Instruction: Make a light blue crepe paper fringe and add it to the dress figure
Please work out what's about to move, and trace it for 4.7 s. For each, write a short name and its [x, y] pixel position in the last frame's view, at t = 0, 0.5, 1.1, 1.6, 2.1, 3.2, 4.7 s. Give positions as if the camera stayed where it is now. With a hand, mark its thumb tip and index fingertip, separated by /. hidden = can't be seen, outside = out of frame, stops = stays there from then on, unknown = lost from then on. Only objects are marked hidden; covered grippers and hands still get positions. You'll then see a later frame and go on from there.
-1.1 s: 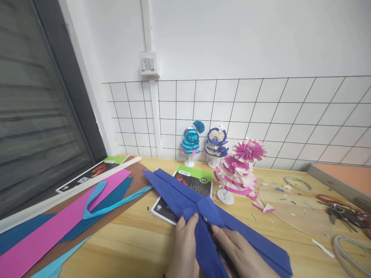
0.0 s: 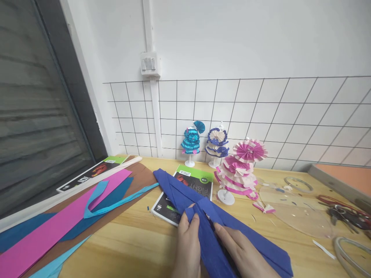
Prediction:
yellow and black utility knife: [218, 238] [217, 237] [217, 236] [217, 235] [215, 232] [214, 232] [212, 231]
left hand: [199, 213]/[198, 202] [199, 214]/[197, 204] [202, 214]/[199, 208] [201, 214]/[196, 205] [202, 214]/[197, 205] [200, 213]/[194, 204] [197, 211]/[196, 209]
right hand: [213, 222]/[205, 231] [213, 223]/[206, 231] [211, 221]/[213, 251] [212, 219]/[216, 250] [212, 217]/[211, 247] [208, 218]/[211, 246] [206, 219]/[209, 242]

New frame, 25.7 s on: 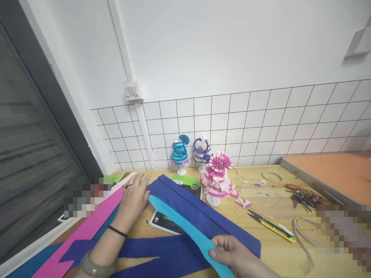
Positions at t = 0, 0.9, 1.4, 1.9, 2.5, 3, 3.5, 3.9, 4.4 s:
light blue crepe paper strip: [191, 230] [177, 222] [173, 222] [177, 225] [187, 226] [181, 225] [189, 214] [187, 211] [186, 212]
left hand: [149, 190]/[153, 179] [181, 222]/[182, 222] [178, 223]/[180, 223] [184, 225]/[184, 225] [203, 248]/[200, 245] [193, 237]/[190, 238] [198, 244]/[199, 247] [198, 243]/[199, 249] [205, 259]/[203, 250]

